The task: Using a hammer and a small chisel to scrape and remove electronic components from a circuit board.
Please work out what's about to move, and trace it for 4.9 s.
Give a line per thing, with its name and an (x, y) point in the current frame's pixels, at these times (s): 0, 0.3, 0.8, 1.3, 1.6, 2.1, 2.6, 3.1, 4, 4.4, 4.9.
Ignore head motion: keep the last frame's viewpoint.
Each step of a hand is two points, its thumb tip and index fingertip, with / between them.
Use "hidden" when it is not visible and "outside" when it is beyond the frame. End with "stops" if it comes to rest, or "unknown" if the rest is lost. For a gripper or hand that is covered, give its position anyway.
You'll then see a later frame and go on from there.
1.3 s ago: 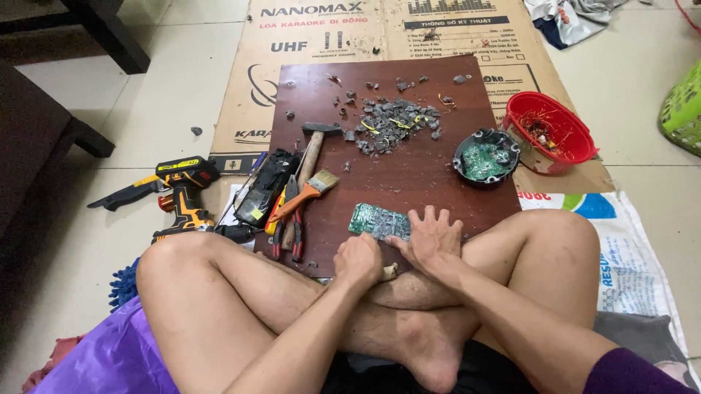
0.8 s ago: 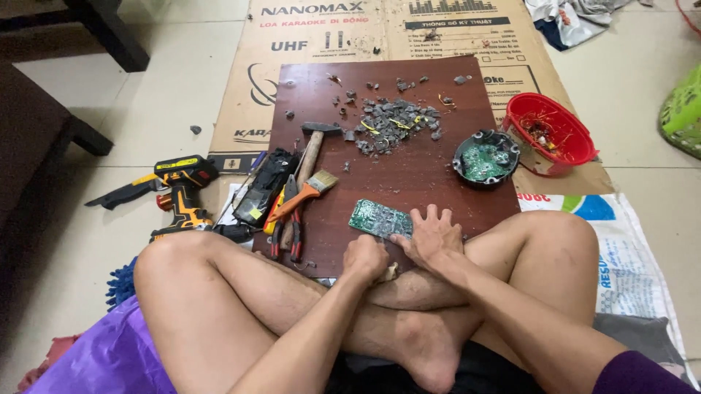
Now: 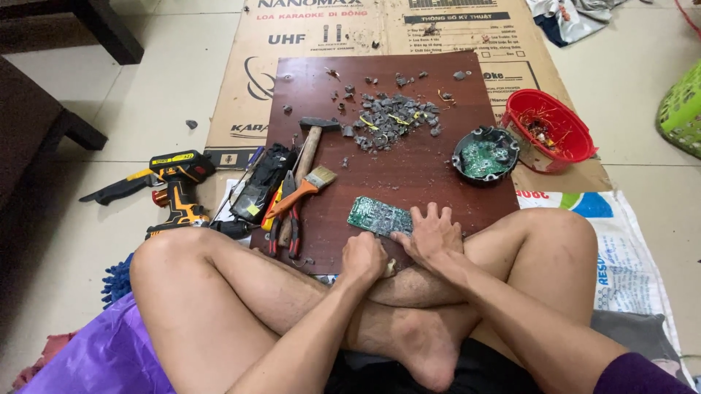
green rectangular circuit board: (384, 219) (386, 217) (387, 217) (389, 217) (387, 214) (388, 214) (393, 232) (386, 232) (386, 232) (386, 231) (388, 226)
wooden-handled knife: hidden hidden hidden hidden hidden hidden (309, 219) (309, 245) (305, 247) (303, 249) (316, 243)
left hand: (380, 242)/(374, 252) (383, 245)/(377, 252) (379, 244)/(371, 252) (378, 249)/(377, 249) (380, 244)/(371, 250) (382, 237)/(375, 244) (355, 233)/(354, 241) (358, 246)/(356, 251) (367, 248)/(361, 250) stops
right hand: (396, 233)/(416, 217) (397, 234)/(417, 218) (398, 233)/(419, 218) (399, 232)/(419, 216) (398, 232)/(419, 216) (399, 231)/(420, 216) (399, 243)/(400, 213) stops

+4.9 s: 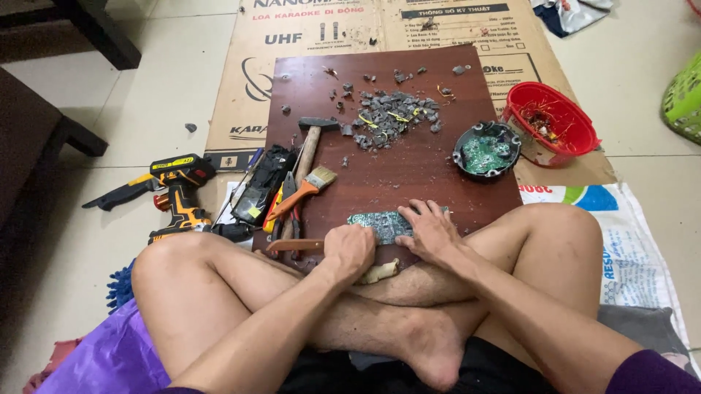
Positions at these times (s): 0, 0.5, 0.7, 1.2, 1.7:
wooden-handled knife: (315, 245) (309, 251) (300, 244) (317, 249) (293, 247)
left hand: (366, 244)/(360, 249) (366, 240)/(353, 246) (354, 237)/(345, 242) (356, 237)/(356, 243) (341, 230)/(340, 239)

